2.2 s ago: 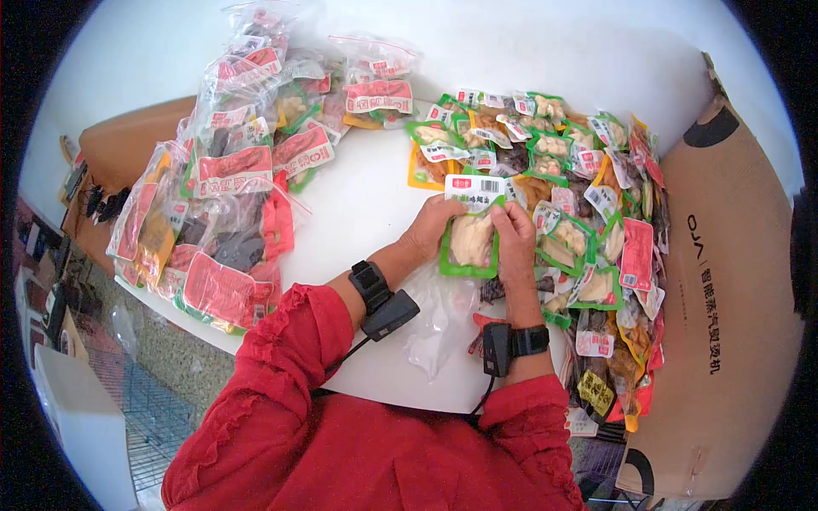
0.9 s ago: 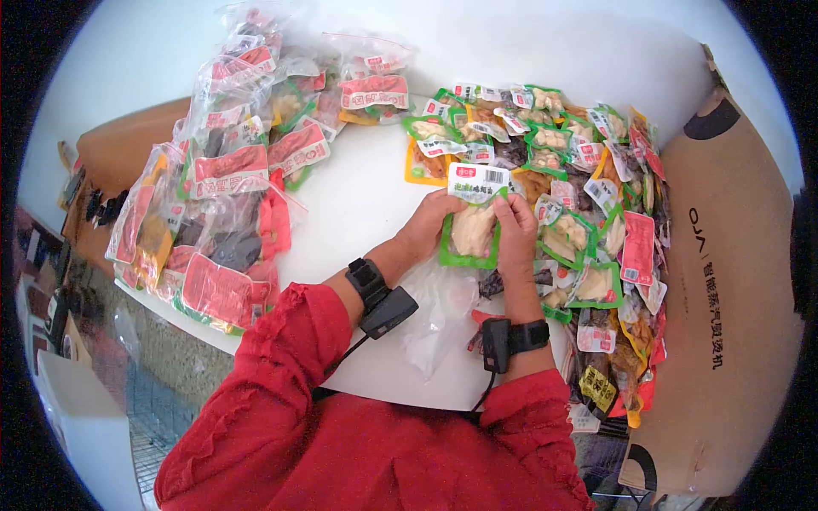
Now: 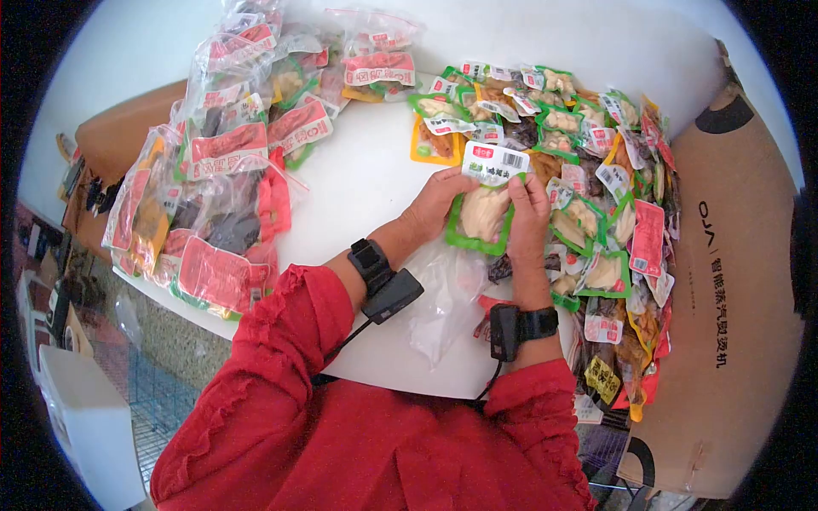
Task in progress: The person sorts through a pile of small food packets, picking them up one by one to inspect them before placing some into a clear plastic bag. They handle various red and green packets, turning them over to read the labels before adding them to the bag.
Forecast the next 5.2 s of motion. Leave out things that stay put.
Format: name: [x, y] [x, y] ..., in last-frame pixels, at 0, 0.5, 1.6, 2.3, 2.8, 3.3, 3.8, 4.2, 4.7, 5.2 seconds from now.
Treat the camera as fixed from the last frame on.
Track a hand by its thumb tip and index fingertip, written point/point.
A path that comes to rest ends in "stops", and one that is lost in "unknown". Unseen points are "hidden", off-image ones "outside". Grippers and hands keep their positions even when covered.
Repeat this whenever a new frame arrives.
green packet of pale meat: [487, 201] [495, 197] [497, 198] [502, 198] [503, 176] [512, 172] [515, 172] [512, 164] [520, 162] [525, 164]
left hand: [475, 181]/[488, 178] [474, 182]/[490, 177] [479, 189]/[491, 177] [485, 195]/[496, 183] [485, 185]/[494, 174] [487, 201]/[496, 180] [496, 205]/[494, 206] [495, 198]/[498, 195] [502, 218]/[503, 177] [494, 191]/[498, 189]
right hand: [513, 179]/[508, 186] [528, 177]/[520, 183] [515, 181]/[514, 173] [526, 180]/[522, 171] [523, 178]/[519, 165] [530, 179]/[529, 170] [534, 178]/[531, 172] [534, 180]/[532, 167] [523, 178]/[518, 166] [540, 180]/[531, 165]

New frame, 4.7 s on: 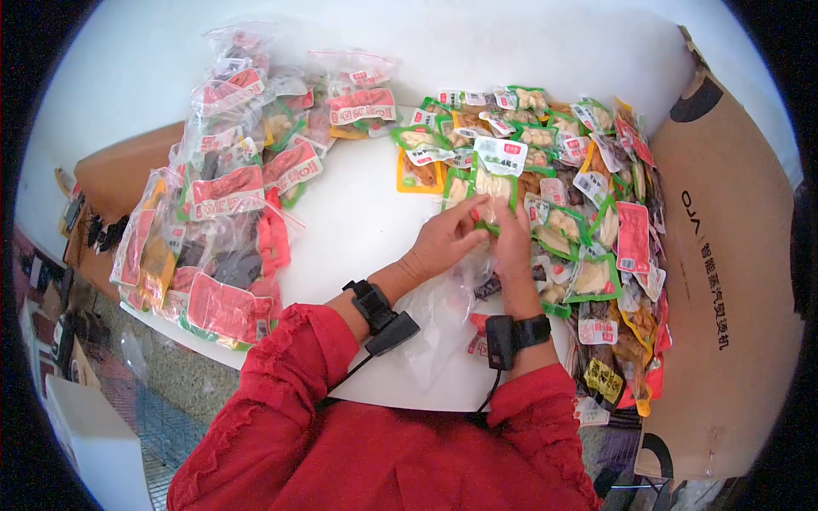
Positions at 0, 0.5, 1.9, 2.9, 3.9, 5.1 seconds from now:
clear plastic zip bag: [438, 307] [443, 303] [443, 302] [446, 298] [442, 300] [419, 277]
left hand: [484, 237]/[482, 199] [474, 212]/[478, 210] [476, 216]/[481, 217] [467, 207]/[470, 214] [455, 199]/[470, 206] [440, 222]/[445, 213]
right hand: [500, 197]/[495, 186] [516, 197]/[507, 183] [507, 197]/[498, 185] [502, 195]/[493, 183] [520, 195]/[494, 181] [525, 191]/[527, 181]

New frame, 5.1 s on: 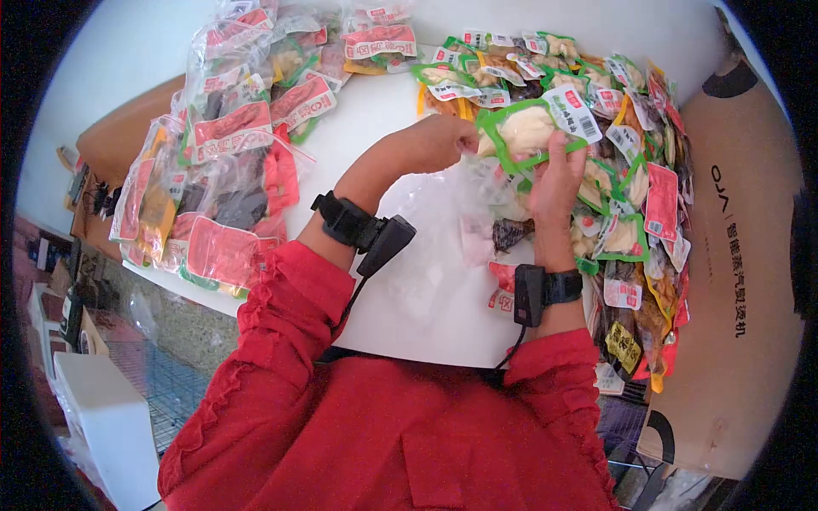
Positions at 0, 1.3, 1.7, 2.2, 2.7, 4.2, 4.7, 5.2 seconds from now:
green packet of pale meat: [537, 129] [432, 245] stops
clear plastic zip bag: [441, 217] [428, 221] [428, 221] [426, 225] [425, 250] stops
yellow packet of brown meat: [444, 105] [444, 105] [444, 105] [438, 137] [449, 146] [481, 158] [481, 164] [482, 166]
left hand: [466, 158]/[471, 150] [447, 144]/[441, 143] [424, 136]/[421, 133] [433, 129]/[411, 113] [433, 140]/[418, 129] [478, 131]/[486, 140] [476, 141]/[488, 138] [471, 138]/[489, 139]
right hand: [560, 133]/[561, 124] [470, 187]/[458, 183] [469, 186]/[457, 184] [473, 181]/[461, 180] [475, 178]/[476, 153] [507, 143]/[509, 150] stops

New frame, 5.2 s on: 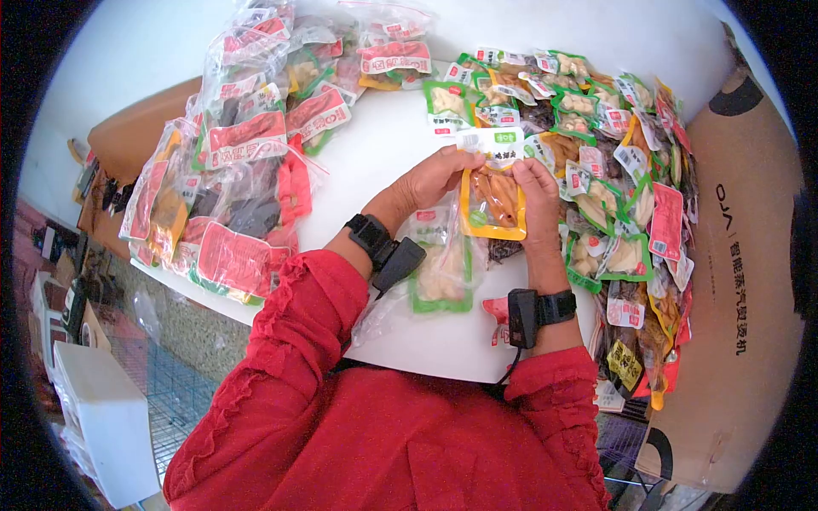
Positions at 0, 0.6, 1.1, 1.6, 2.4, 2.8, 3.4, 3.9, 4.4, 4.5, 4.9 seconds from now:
yellow packet of brown meat: [492, 185] [496, 187] [495, 189] [496, 191] [496, 191] [509, 176] [519, 175] [523, 173] [508, 166] stops
left hand: [482, 158]/[499, 159] [476, 151]/[493, 159] [470, 157]/[483, 163] [474, 171]/[486, 173] [479, 165]/[492, 158] [483, 149]/[475, 160] [501, 189]/[509, 193] [490, 189]/[503, 187] [493, 163]/[503, 170] [490, 160]/[504, 170] [500, 176]/[509, 197]
right hand: [520, 163]/[513, 170] [521, 164]/[515, 170] [520, 166]/[515, 171] [518, 167]/[515, 169] [518, 167]/[510, 157] [539, 162]/[537, 151] [549, 163]/[546, 153] [552, 163]/[551, 153] [556, 163]/[540, 153] [553, 161]/[536, 142] [537, 162]/[530, 139]

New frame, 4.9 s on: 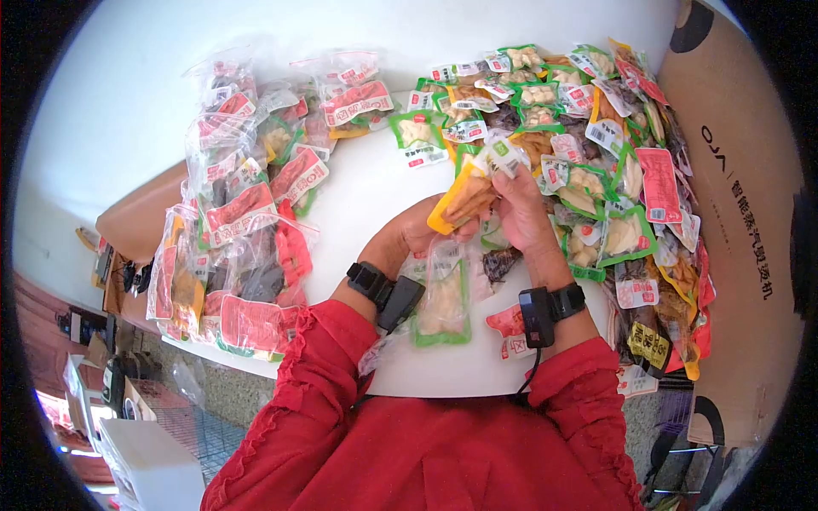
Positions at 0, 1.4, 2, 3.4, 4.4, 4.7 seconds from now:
green packet of pale meat: [441, 298] [441, 298] [441, 298] [430, 299] [438, 295] [431, 317]
yellow packet of brown meat: [476, 188] [476, 173] [492, 177] [468, 202] [424, 322] [405, 334]
left hand: [469, 196]/[484, 213] [460, 187]/[474, 194] [466, 199]/[478, 168] [453, 227]/[433, 227] [461, 206]/[446, 203] [473, 208]/[457, 203]
right hand: [500, 172]/[492, 149] [526, 163]/[519, 156] [518, 160]/[506, 157] [494, 185]/[491, 163] [444, 255]/[431, 240] [484, 246]/[463, 243]

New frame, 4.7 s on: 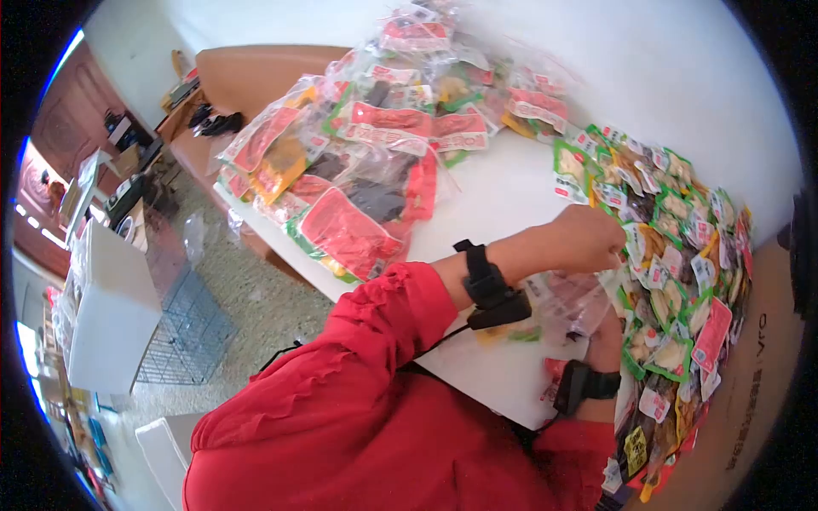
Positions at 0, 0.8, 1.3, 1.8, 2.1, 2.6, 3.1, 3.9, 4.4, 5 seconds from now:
green packet of pale meat: [527, 328] [556, 300] stops
clear plastic zip bag: [547, 309] [546, 290] [546, 292] [547, 294] [548, 295] [553, 296] [553, 299] [550, 299] [551, 293] [550, 306]
yellow packet of brown meat: [496, 330] [530, 293] [530, 304] stops
green packet of pale chunks: [612, 222] [612, 222] [612, 222] [612, 222] [612, 222] [612, 222] [612, 222] [605, 221] [634, 238] [627, 236]
left hand: [612, 265]/[602, 253] [612, 239]/[611, 231] [588, 259]/[580, 256] [586, 259]/[581, 253] [587, 257]/[581, 252] [589, 251]/[584, 247] [585, 240]/[588, 246] [583, 242]/[588, 246] [587, 205]/[598, 234] [602, 217]/[605, 221]
right hand: [595, 298]/[577, 284] [592, 257]/[586, 248] [632, 256]/[631, 245] [612, 258]/[610, 249] [607, 259]/[605, 252] [603, 260]/[602, 254] [615, 207]/[617, 197] [608, 194]/[606, 195] [655, 199]/[652, 212] [639, 247]/[632, 234]

